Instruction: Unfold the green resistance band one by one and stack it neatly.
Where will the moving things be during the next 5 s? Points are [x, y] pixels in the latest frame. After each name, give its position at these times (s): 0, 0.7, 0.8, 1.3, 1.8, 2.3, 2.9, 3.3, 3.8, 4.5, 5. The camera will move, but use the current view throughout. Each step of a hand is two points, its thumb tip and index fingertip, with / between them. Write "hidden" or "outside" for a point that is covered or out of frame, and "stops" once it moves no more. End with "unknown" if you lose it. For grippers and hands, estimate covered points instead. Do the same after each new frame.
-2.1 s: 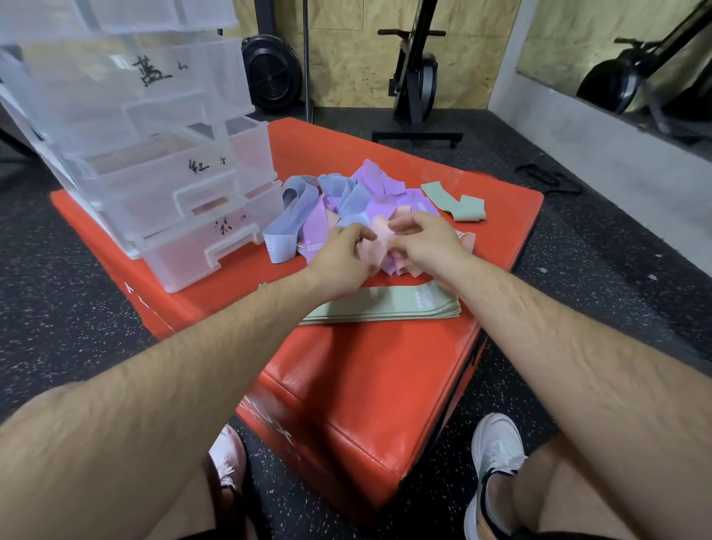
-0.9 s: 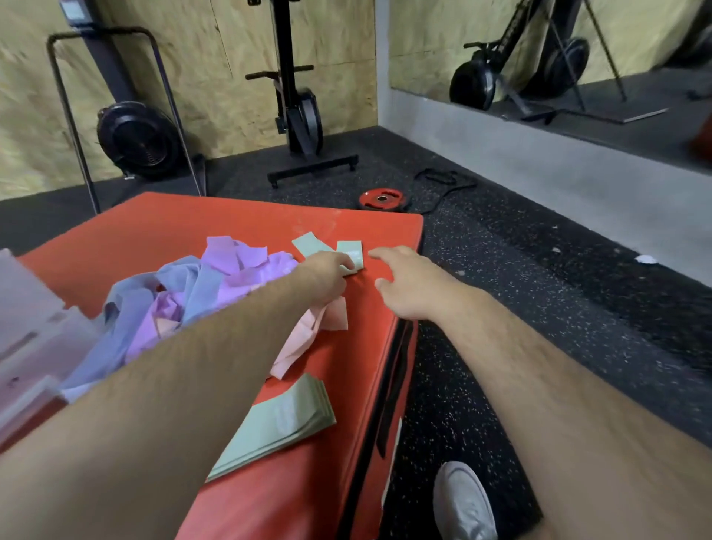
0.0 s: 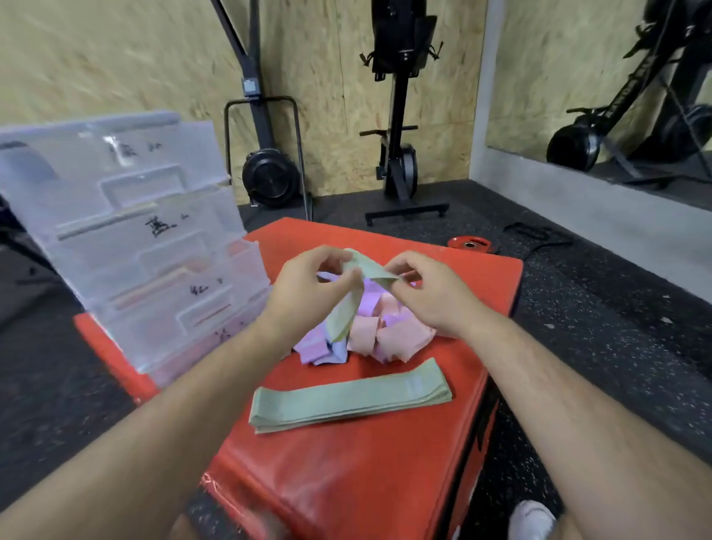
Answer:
green resistance band: [354, 287] [324, 320] [324, 330] [308, 340] [298, 304] [342, 339] [348, 380] [355, 387] [362, 391] [360, 393] hidden
stack of green resistance bands: [352, 399] [352, 399] [352, 399] [352, 399] [352, 399] [352, 399] [352, 399] [361, 391] [367, 388] [366, 389] [391, 385]
left hand: [354, 271]/[353, 261] [322, 284]/[322, 272] [320, 281]/[321, 276] [298, 300]/[301, 290] [242, 281]/[241, 269] [253, 323]/[249, 318] [265, 388]/[263, 378] [303, 407]/[296, 380] [301, 431]/[307, 386] [332, 428]/[344, 386] [384, 421]/[382, 390]
right hand: [385, 281]/[384, 277] [343, 290]/[326, 268] [324, 297]/[324, 259] [304, 312]/[300, 300] [330, 324]/[336, 318] [403, 344]/[408, 330] [429, 371]/[422, 355] [407, 393]/[405, 357] [426, 406]/[410, 361] [380, 422]/[371, 374] [425, 386]/[444, 383]

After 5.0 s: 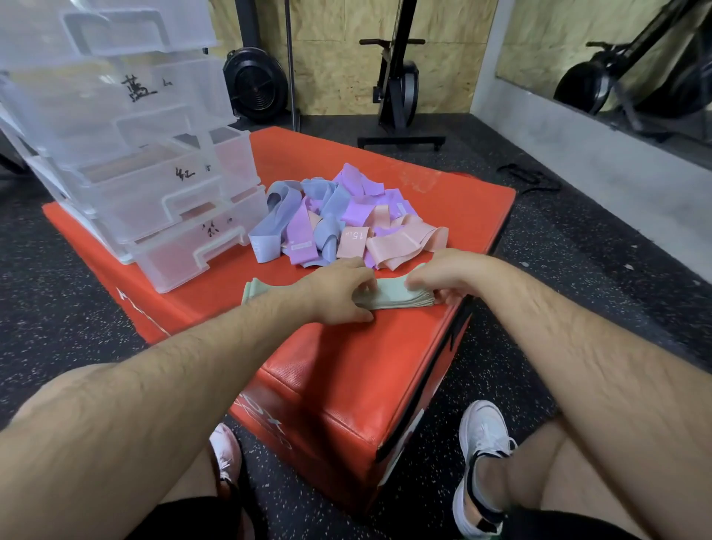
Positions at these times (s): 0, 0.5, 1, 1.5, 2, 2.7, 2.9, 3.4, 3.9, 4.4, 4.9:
stack of green resistance bands: [376, 294] [388, 291] [374, 290] [330, 295] [302, 286] [339, 290] [339, 290] [340, 289] [332, 291] [291, 249] [220, 260]
left hand: [371, 316]/[371, 290] [377, 314]/[378, 289] [379, 253]/[379, 243] [299, 300]/[291, 292] [306, 321]/[308, 278] [315, 301]/[312, 270] [315, 302]/[311, 270] [327, 300]/[313, 276] [301, 283]/[315, 270] [287, 260]/[298, 251] [216, 266]/[209, 248]
right hand: [413, 288]/[429, 288] [416, 288]/[421, 281] [387, 259]/[402, 250] [341, 270]/[348, 246] [300, 301]/[310, 269] [366, 311]/[353, 264] [359, 316]/[360, 279] [363, 310]/[370, 281] [347, 284]/[358, 282] [309, 224]/[312, 213] [236, 245]/[243, 225]

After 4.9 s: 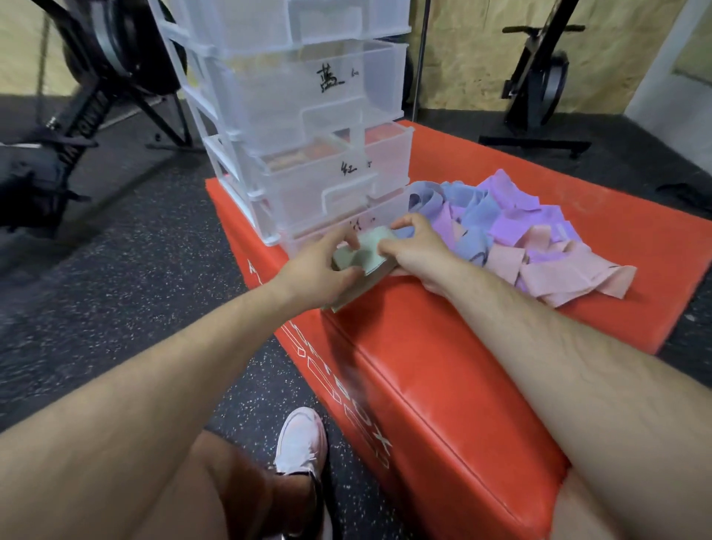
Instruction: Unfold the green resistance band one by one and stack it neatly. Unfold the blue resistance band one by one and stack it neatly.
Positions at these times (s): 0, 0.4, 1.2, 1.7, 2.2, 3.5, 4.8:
blue resistance band: [476, 230] [476, 230] [476, 230] [499, 233] [544, 214] [579, 218] [517, 242]
left hand: [360, 269]/[355, 249] [351, 270]/[351, 266] [458, 264]/[453, 253] [470, 265]/[472, 245] [495, 212]/[523, 194] [554, 215]/[542, 173] [522, 188]/[525, 179]
right hand: [381, 250]/[389, 228] [374, 256]/[379, 247] [498, 250]/[482, 241] [510, 254]/[497, 251] [534, 235]/[516, 212] [591, 175]/[585, 150] [540, 198]/[539, 176]

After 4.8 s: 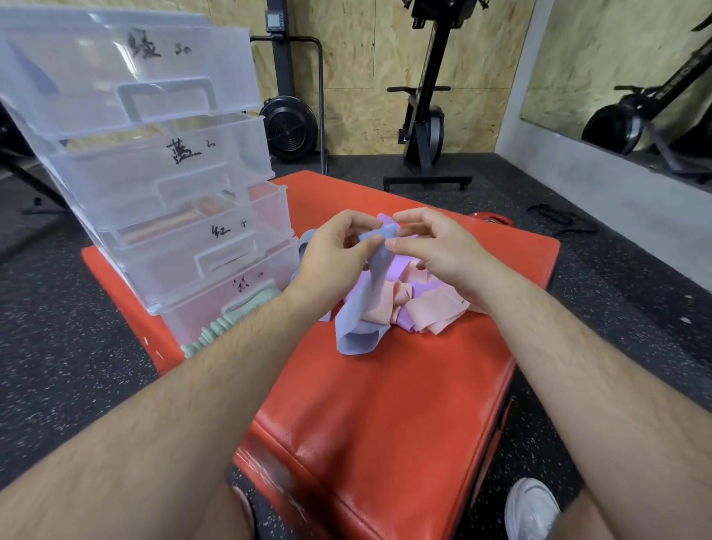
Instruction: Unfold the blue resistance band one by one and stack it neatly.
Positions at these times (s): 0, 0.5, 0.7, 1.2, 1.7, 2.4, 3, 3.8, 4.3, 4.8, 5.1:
blue resistance band: [367, 287] [371, 288] [370, 291] [393, 354] [385, 367] stops
blue resistance band: [305, 247] [305, 247] [305, 247] [305, 247] [305, 247] [318, 274] [350, 281] [355, 241] [350, 264] [361, 260] [378, 261]
left hand: [375, 236]/[377, 228] [350, 237]/[350, 240] [313, 250]/[311, 254] [300, 336]/[295, 335] [292, 358]/[292, 344] [312, 316]/[325, 289] [351, 285]/[352, 285] [376, 234]/[369, 223] [338, 229]/[355, 224] [292, 221]/[295, 224] [306, 249]/[306, 251]
right hand: [391, 243]/[390, 223] [368, 284]/[378, 281] [387, 311]/[402, 302] [454, 358]/[457, 348] [470, 370]/[459, 356] [391, 323]/[392, 323] [363, 299]/[368, 290] [383, 258]/[364, 245] [360, 256]/[355, 253] [398, 278]/[396, 271] [422, 273]/[427, 269]

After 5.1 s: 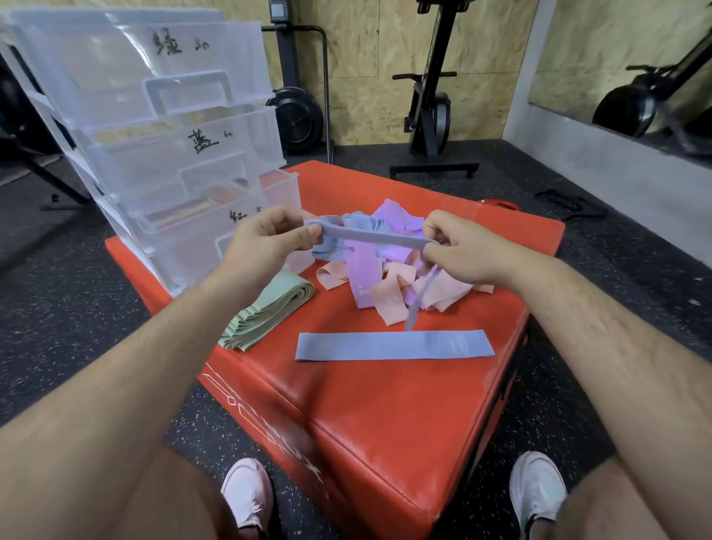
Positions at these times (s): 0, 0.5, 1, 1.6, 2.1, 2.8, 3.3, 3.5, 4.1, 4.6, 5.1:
blue resistance band: [386, 238] [395, 310] [397, 344] stops
blue resistance band: [362, 223] [362, 223] [362, 223] [362, 223] [362, 223] [362, 223] [364, 212] [365, 184] [387, 252] [374, 239] [377, 229]
left hand: [319, 228]/[319, 230] [302, 303]/[310, 296] [306, 345]/[318, 341] [316, 360]/[320, 340] [348, 323]/[346, 306] [372, 251]/[362, 239] [364, 238]/[354, 226] [357, 206]/[343, 192] [349, 238]/[357, 240] [359, 217]/[365, 217] [368, 218]/[367, 222]
right hand: [427, 250]/[432, 246] [469, 307]/[471, 295] [472, 338]/[465, 335] [477, 360]/[463, 333] [437, 315]/[434, 306] [376, 249]/[364, 223] [385, 216]/[372, 208] [382, 172]/[370, 144] [416, 240]/[415, 232] [375, 244]/[378, 219] [380, 227]/[382, 232]

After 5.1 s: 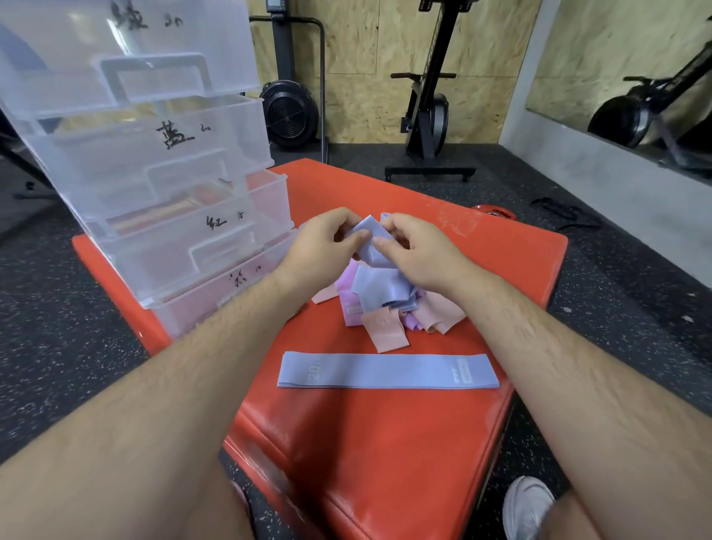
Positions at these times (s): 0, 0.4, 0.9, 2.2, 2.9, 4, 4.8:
blue resistance band: [373, 242] [363, 221] [370, 235] [385, 367] [391, 371] stops
blue resistance band: [384, 288] [384, 288] [384, 288] [384, 288] [384, 288] [406, 255] [438, 276]
left hand: [363, 230]/[363, 234] [321, 201]/[323, 208] [278, 211]/[279, 214] [295, 364]/[297, 349] [341, 367]/[340, 337] [390, 263]/[386, 233] [421, 244]/[416, 234]
right hand: [376, 240]/[378, 247] [406, 245]/[409, 247] [454, 243]/[454, 236] [472, 376]/[470, 362] [449, 340]/[453, 332] [419, 221]/[416, 205] [429, 229]/[439, 244]

